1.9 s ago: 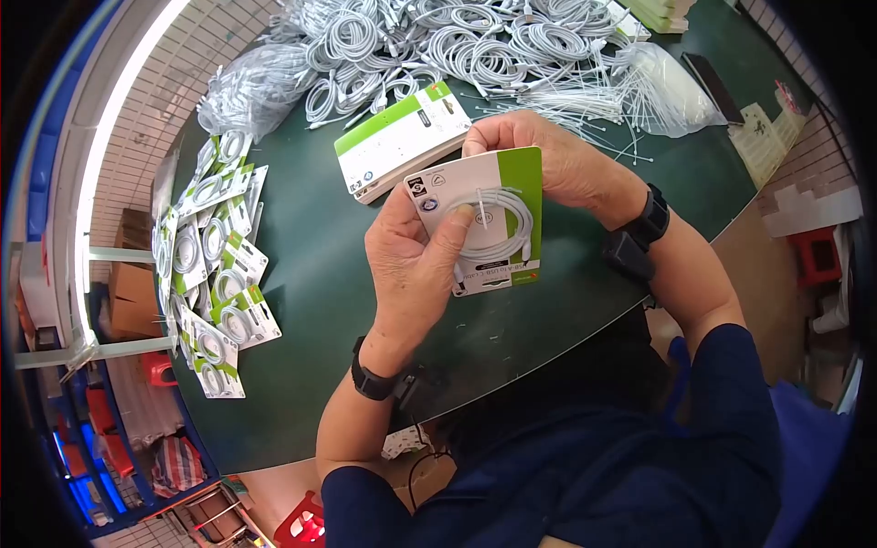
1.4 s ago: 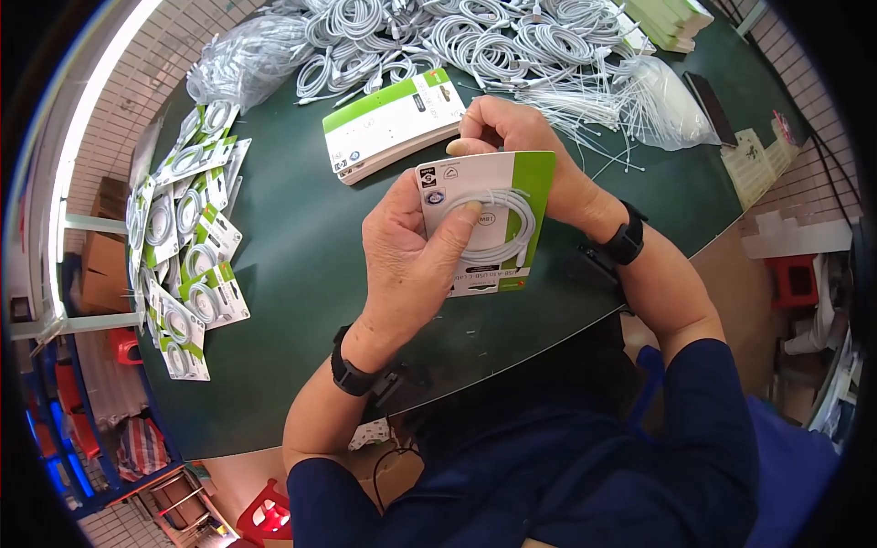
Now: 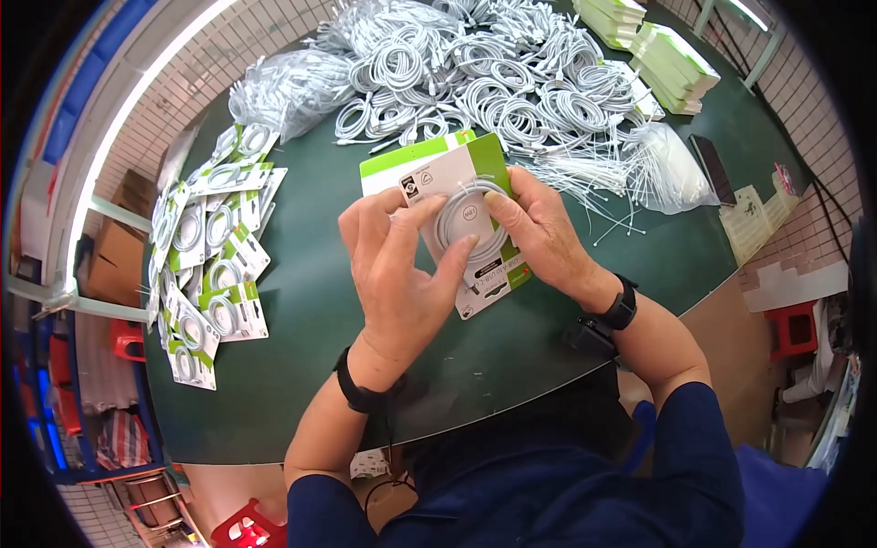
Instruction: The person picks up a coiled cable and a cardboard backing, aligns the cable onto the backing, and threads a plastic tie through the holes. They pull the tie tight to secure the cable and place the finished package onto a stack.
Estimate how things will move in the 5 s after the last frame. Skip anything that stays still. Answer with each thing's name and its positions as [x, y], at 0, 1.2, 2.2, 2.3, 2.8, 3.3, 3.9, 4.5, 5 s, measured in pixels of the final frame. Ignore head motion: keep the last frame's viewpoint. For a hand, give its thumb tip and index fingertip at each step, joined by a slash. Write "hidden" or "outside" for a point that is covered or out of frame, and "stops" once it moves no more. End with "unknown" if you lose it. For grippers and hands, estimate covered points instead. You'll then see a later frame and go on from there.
green and white card with attached cable: [466, 223] [437, 245] [210, 270] stops
coiled white USB cable: [352, 119] [352, 119] [352, 119] [352, 119] [356, 118] [317, 135] [399, 236] [452, 310] [483, 159]
left hand: [456, 248]/[440, 202] [469, 263]/[456, 231] [236, 261]/[232, 253] [266, 238]/[262, 228] [366, 137]/[352, 110] [315, 134]/[319, 130] [404, 200]/[390, 204] [478, 237]/[453, 240] [460, 226]/[457, 217]
right hand: [485, 196]/[486, 200] [484, 187]/[466, 190] [468, 212]/[458, 223] [467, 215]/[456, 227] [465, 232]/[460, 241] [461, 241]/[454, 248] [488, 231]/[482, 227] [461, 273]/[453, 278] [525, 151]/[493, 153]

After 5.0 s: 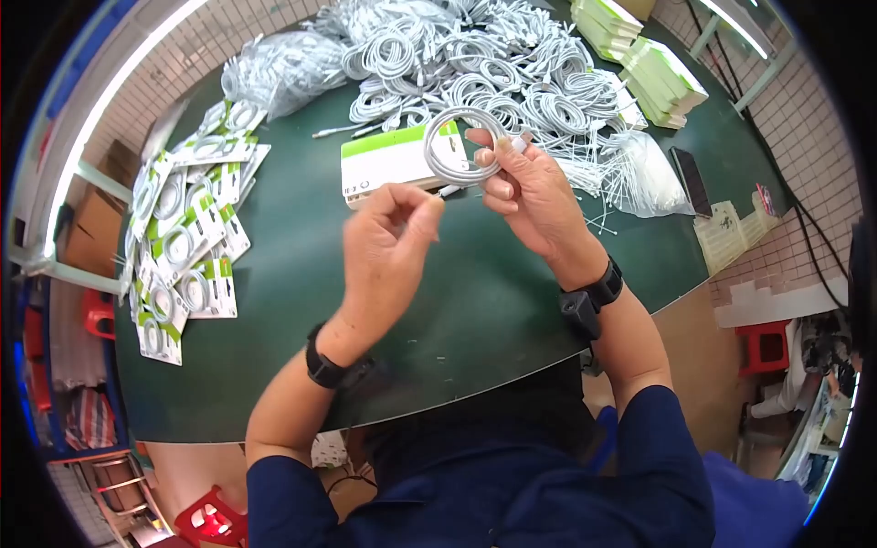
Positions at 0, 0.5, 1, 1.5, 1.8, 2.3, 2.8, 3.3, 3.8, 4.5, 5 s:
coiled white USB cable: [462, 145] [431, 181] [417, 208] [415, 216] [407, 224] [398, 236] [414, 252] [409, 247] [403, 234] [405, 266] [411, 247]
left hand: [433, 206]/[431, 198] [400, 195]/[442, 183] [358, 202]/[392, 189] [366, 190]/[402, 185] [357, 206]/[389, 200] [339, 197]/[381, 186] [421, 239]/[419, 215] [405, 220]/[409, 212] [364, 200]/[386, 196] [377, 211]/[406, 216] [412, 237]/[405, 207]
right hand: [503, 140]/[472, 140] [474, 168]/[441, 183] [454, 178]/[425, 173] [437, 199]/[420, 197] [423, 218]/[410, 207] [411, 233]/[413, 252] [423, 225]/[431, 258] [426, 212]/[406, 212] [418, 232]/[406, 217] [415, 244]/[429, 271] [425, 219]/[432, 253]

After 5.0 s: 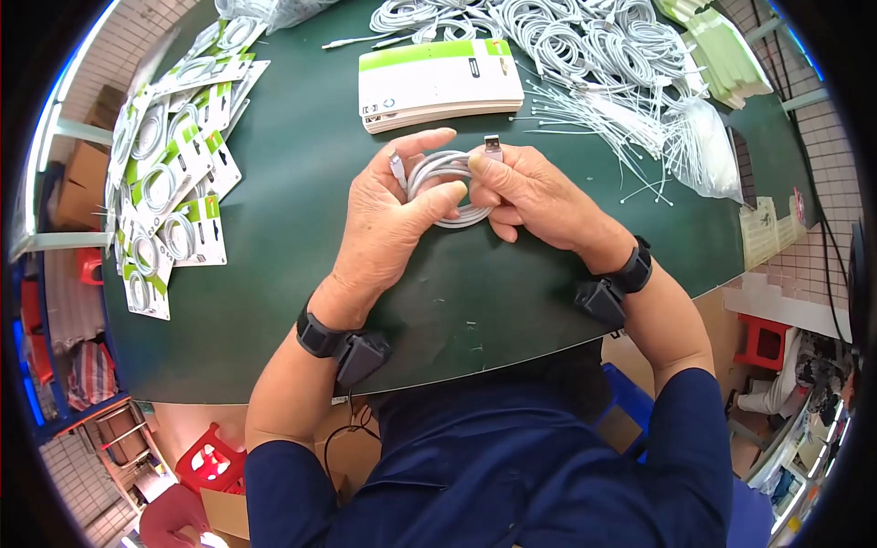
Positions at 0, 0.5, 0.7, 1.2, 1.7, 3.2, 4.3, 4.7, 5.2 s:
coiled white USB cable: [451, 189] [451, 196] [454, 198] [451, 194] [435, 191] [441, 157] [458, 150] [470, 146] [460, 152]
left hand: [454, 177]/[445, 136] [458, 176]/[457, 158] [449, 162]/[451, 141] [426, 152]/[431, 155] [438, 163]/[433, 143] [405, 109]/[429, 108] [406, 143]/[345, 76] [513, 218]/[519, 123] [488, 202]/[506, 173]
right hand: [474, 155]/[475, 198] [477, 150]/[465, 189] [466, 177]/[470, 208] [464, 168]/[469, 199] [474, 147]/[462, 173] [489, 132]/[444, 145] [489, 130]/[468, 157] [507, 127]/[478, 125] [508, 138]/[469, 114]

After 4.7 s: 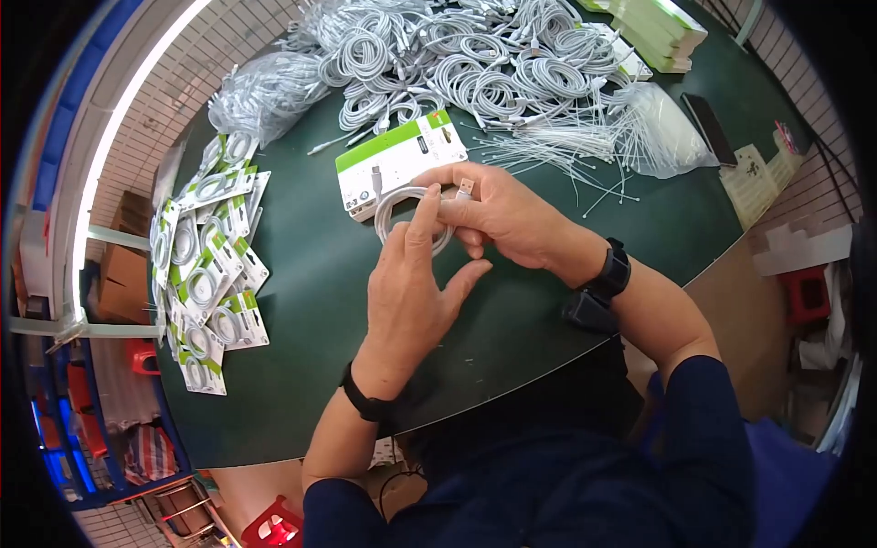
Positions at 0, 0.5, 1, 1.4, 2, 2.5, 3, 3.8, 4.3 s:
coiled white USB cable: [412, 221] [404, 228] [405, 226] [424, 251] [419, 240] [422, 228] [442, 198] [460, 136] [467, 119]
left hand: [470, 264]/[438, 192] [439, 259]/[436, 235] [445, 273]/[450, 255] [442, 303]/[455, 287] [432, 280]/[425, 277] [430, 271]/[419, 268] [431, 225]/[420, 213] [401, 189]/[380, 138] [399, 182]/[384, 136]
right hand: [432, 198]/[419, 200] [430, 208]/[409, 194] [446, 273]/[416, 246] [460, 279]/[462, 264] [460, 277]/[446, 251] [459, 270]/[451, 248] [469, 218]/[463, 193] [481, 167]/[476, 144] [483, 149]/[483, 127]

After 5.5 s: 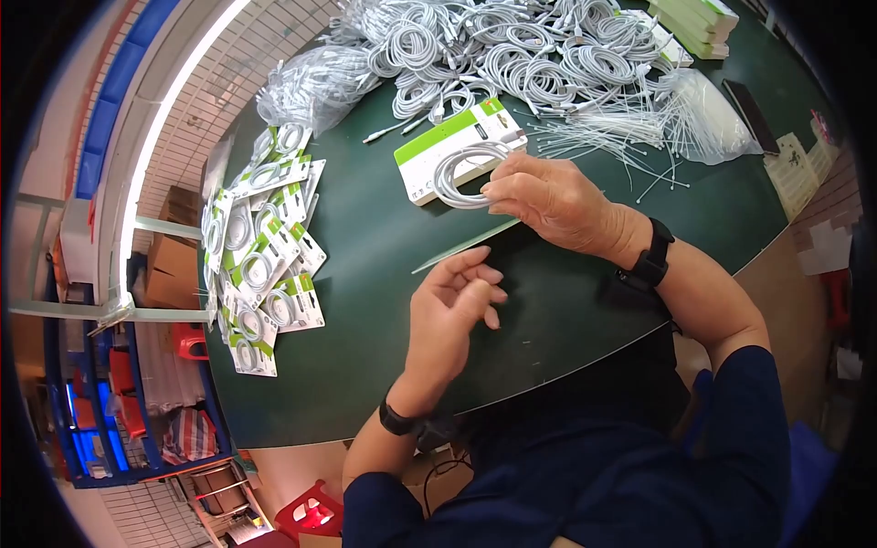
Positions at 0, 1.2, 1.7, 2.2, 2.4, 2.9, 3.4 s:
coiled white USB cable: [473, 177] [462, 222] [462, 238] stops
left hand: [472, 274]/[486, 258] [466, 248]/[479, 231] [454, 231]/[463, 221] [450, 234]/[460, 225] [451, 233]/[463, 227] [450, 234]/[467, 232] [461, 240]/[460, 227]
right hand: [497, 210]/[494, 195] [495, 255]/[490, 243] [486, 274]/[476, 248] [484, 286]/[475, 253] [486, 279]/[473, 252] stops

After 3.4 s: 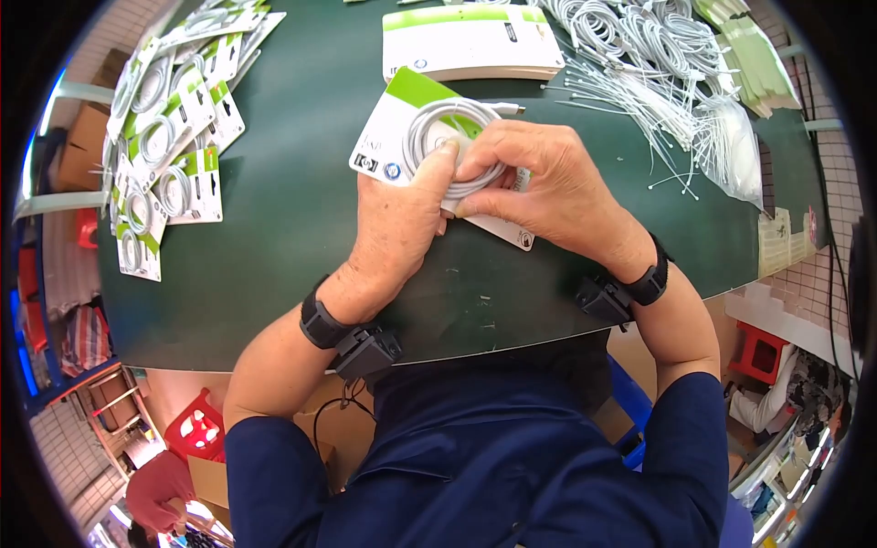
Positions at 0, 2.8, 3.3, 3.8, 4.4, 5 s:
coiled white USB cable: [456, 147] hidden [524, 251] [561, 258] [585, 262] hidden
green and white cardboard backing: [445, 155] hidden [544, 214] [514, 222] [525, 232] [526, 283]
white plastic zip tie: hidden hidden hidden [592, 14] [578, 59] [600, 169]

